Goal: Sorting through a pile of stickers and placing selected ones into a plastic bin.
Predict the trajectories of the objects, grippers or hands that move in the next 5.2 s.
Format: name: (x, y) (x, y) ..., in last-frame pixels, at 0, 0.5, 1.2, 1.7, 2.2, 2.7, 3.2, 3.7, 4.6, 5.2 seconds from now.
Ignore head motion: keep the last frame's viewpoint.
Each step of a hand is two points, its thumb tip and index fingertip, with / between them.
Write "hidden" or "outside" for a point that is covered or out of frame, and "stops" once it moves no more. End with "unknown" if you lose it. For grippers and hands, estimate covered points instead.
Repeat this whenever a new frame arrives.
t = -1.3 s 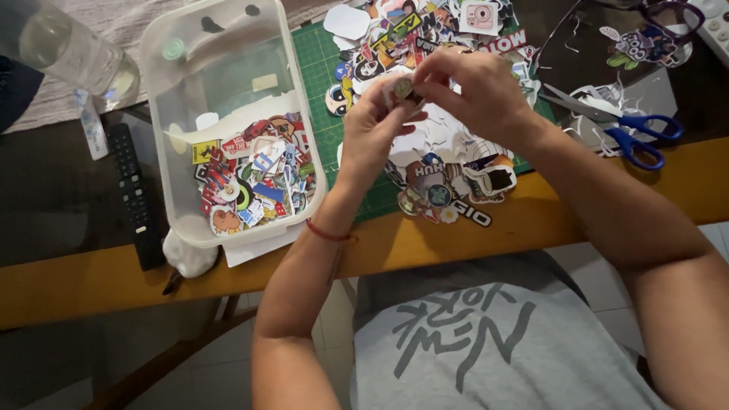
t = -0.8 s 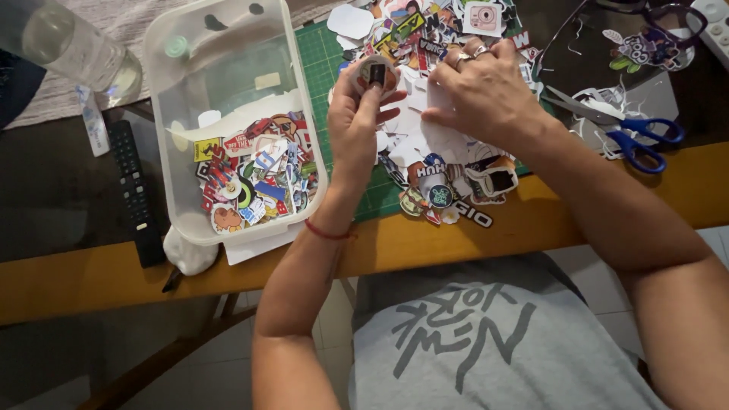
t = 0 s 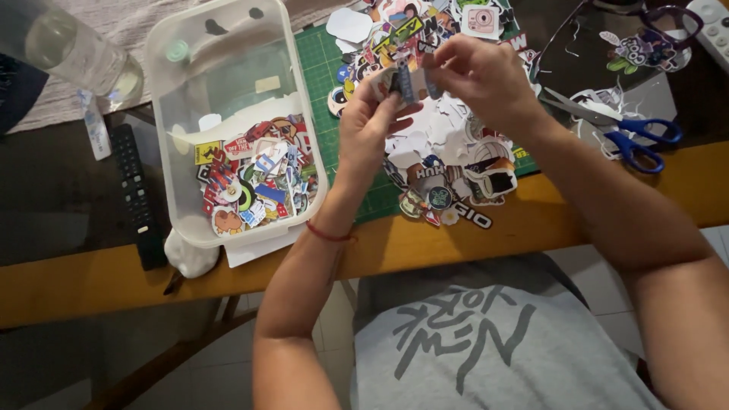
small stack of stickers: (393, 84) (362, 72) (374, 75) (362, 69) (359, 69) (375, 76) (361, 67) (366, 64) (360, 63) (356, 61)
yellow and blue rectangular picture sticker: hidden (423, 111) (416, 75) (369, 62) (365, 62) (383, 67) hidden hidden hidden hidden
beige rectangular photo sticker: hidden hidden hidden hidden (395, 101) (421, 86) (366, 62) (370, 60) (358, 57) (353, 54)
left hand: (397, 97)/(399, 74) (362, 86)/(363, 64) (374, 88)/(378, 75) (364, 93)/(357, 63) (357, 89)/(348, 59) (377, 94)/(377, 71) (366, 89)/(358, 59) (367, 89)/(360, 60) (364, 94)/(350, 62) (357, 86)/(343, 59)
right hand: (431, 75)/(432, 68) (412, 128)/(412, 88) (430, 70)/(435, 60) (420, 95)/(407, 51) (396, 113)/(396, 103) (439, 64)/(441, 69) (424, 80)/(419, 55) (424, 86)/(434, 87) (403, 148)/(384, 107) (393, 135)/(383, 114)

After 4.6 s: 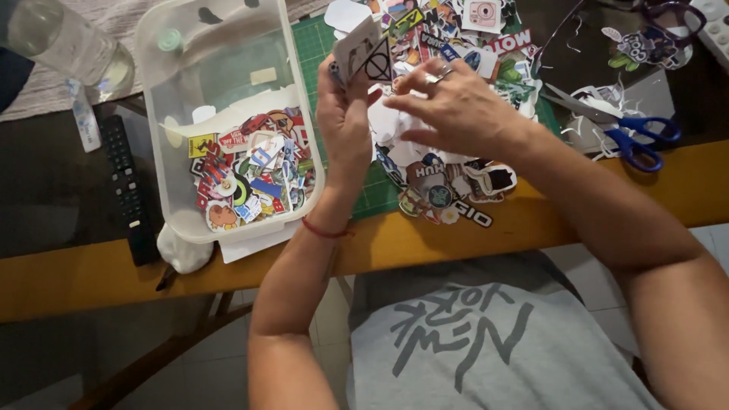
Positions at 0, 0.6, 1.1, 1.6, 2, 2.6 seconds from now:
small stack of stickers: (360, 56) (356, 53) (356, 52) (358, 53) (377, 60) (397, 69)
beige rectangular photo sticker: (358, 50) (353, 46) (354, 46) (354, 47) (375, 53) (394, 60)
triangular Deathly Hallows sticker: (378, 64) (373, 61) (374, 62) (374, 62) (394, 73) (411, 88)
orange and white sticker: hidden hidden hidden (417, 99) (419, 71) (420, 136)
left hand: (363, 88)/(350, 54) (357, 79)/(343, 51) (356, 81)/(344, 50) (358, 80)/(347, 52) (379, 84)/(376, 58) (394, 88)/(392, 66)
right hand: (402, 144)/(384, 102) (392, 130)/(383, 109) (409, 120)/(383, 102) (412, 93)/(417, 84) (425, 67)/(429, 63) (424, 62)/(424, 58)

